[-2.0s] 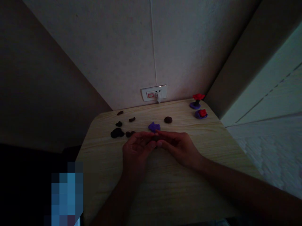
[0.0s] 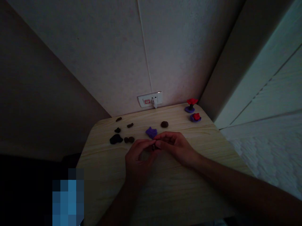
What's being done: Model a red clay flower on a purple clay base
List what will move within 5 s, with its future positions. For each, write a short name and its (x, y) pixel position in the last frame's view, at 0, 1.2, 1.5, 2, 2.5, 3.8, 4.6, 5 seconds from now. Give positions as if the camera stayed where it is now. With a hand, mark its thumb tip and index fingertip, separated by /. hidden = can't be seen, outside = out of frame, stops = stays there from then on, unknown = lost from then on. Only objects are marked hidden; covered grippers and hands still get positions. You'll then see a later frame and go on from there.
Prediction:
large brown clay ball: hidden (136, 143) hidden hidden hidden hidden (136, 148) (133, 149)
left hand: (158, 151)/(155, 142) (134, 141)/(136, 139) (132, 140)/(127, 156) (135, 136)/(134, 154) (130, 139)/(126, 161) (132, 137)/(130, 161) (136, 136)/(138, 146) (129, 136)/(131, 160)
right hand: (155, 144)/(154, 139) (158, 136)/(155, 142) (158, 136)/(156, 146) (157, 138)/(156, 150) (156, 138)/(155, 150) (156, 139)/(156, 151) stops

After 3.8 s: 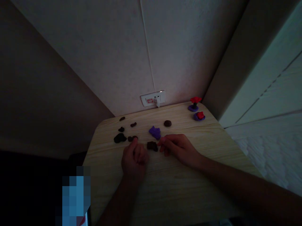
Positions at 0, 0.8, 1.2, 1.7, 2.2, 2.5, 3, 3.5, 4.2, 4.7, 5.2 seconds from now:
large brown clay ball: hidden (140, 147) (137, 148) (133, 148) (141, 140) (141, 135) (145, 137) stops
left hand: (136, 136)/(135, 159) (140, 135)/(142, 145) (133, 135)/(136, 158) (133, 139)/(135, 148) (148, 139)/(141, 136) (144, 137)/(140, 130) (145, 139)/(145, 132) (142, 139)/(144, 135) (141, 129)/(145, 128) (143, 125)/(147, 125) (142, 126)/(146, 126)
right hand: (159, 138)/(159, 149) (160, 139)/(160, 151) (159, 140)/(160, 151) (159, 140)/(160, 151) (159, 140)/(161, 152) (160, 140)/(161, 151) (159, 141)/(161, 152) (159, 142)/(161, 152) (161, 135)/(160, 143) (162, 133)/(161, 139) (154, 151)/(150, 143)

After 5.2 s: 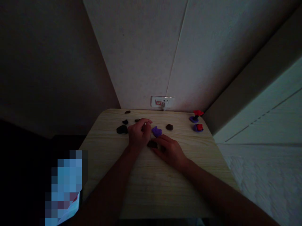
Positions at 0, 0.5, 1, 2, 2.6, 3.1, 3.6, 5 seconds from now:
elongated brown clay lump: (152, 144) (166, 132) (174, 134) (169, 137) (171, 135) (162, 126) (164, 137) (161, 134)
flattened brown clay ball: (169, 127) (169, 127) (169, 127) (169, 127) (169, 127) (169, 127) (172, 125) (171, 134)
left hand: (149, 123)/(152, 124) (160, 130)/(162, 124) (176, 138)/(173, 134) (172, 133)/(169, 142) (170, 130)/(169, 139) (162, 125)/(163, 128) (171, 139)/(169, 143) (173, 129)/(170, 133)
right hand: (153, 149)/(150, 141) (168, 132)/(165, 130) (179, 127)/(172, 128) (172, 130)/(173, 141) (174, 127)/(171, 138) (179, 127)/(174, 125) (170, 129)/(169, 123) (173, 132)/(172, 131)

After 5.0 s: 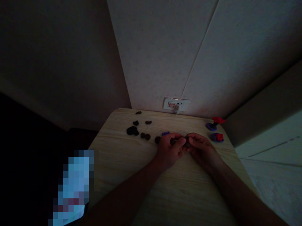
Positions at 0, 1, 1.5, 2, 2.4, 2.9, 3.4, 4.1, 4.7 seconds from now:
flattened brown clay ball: (186, 142) (185, 139) (183, 139) (184, 143) (182, 140) (182, 135) (184, 137) (185, 135) (191, 135)
left hand: (189, 137)/(184, 140) (183, 138)/(184, 140) (184, 139)/(184, 137) (182, 138)/(183, 142) (182, 132)/(181, 140) (187, 137)/(182, 138) (189, 139)/(185, 142) (190, 139)/(184, 138) (188, 136)/(186, 134)
right hand: (188, 140)/(187, 138) (185, 138)/(183, 139) (184, 142)/(187, 136) (182, 145)/(183, 142) (185, 138)/(182, 138) (186, 136)/(185, 134) (190, 137)/(188, 135) (184, 141)/(184, 134) (193, 137)/(189, 137)

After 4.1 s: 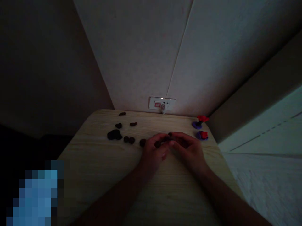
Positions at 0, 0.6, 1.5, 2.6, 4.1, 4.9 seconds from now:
elongated brown clay lump: (159, 143) (160, 146) (161, 143) (168, 169) (147, 145) (145, 141)
flattened brown clay ball: (169, 137) (176, 136) hidden hidden (158, 141) (160, 138)
small brown clay ball: (132, 140) (132, 140) (132, 140) (159, 129) hidden hidden
left hand: (175, 141)/(170, 139) (173, 138)/(171, 135) (174, 137)/(169, 140) (184, 164)/(187, 167) (160, 143)/(164, 137) (162, 140)/(157, 135)
right hand: (169, 143)/(170, 135) (179, 138)/(174, 138) (171, 144)/(172, 140) (153, 129)/(157, 123) (161, 148)/(161, 143) (164, 143)/(162, 142)

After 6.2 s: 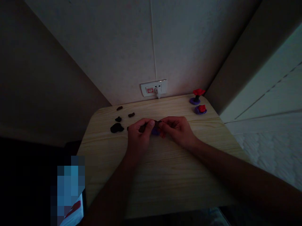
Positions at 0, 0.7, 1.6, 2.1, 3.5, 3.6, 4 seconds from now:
flattened brown clay ball: (156, 124) (156, 123) (154, 119) (155, 117) (155, 122) (155, 122) (157, 120)
left hand: (155, 121)/(156, 125) (156, 125)/(155, 123) (157, 122)/(151, 118) (158, 123)/(153, 115) (161, 123)/(159, 127) (160, 122)/(159, 126) (161, 123)/(157, 121)
right hand: (158, 124)/(158, 129) (157, 123)/(159, 127) (158, 127)/(160, 123) (161, 121)/(159, 122) (158, 126)/(160, 129) (157, 126)/(160, 129) (161, 122)/(163, 126)

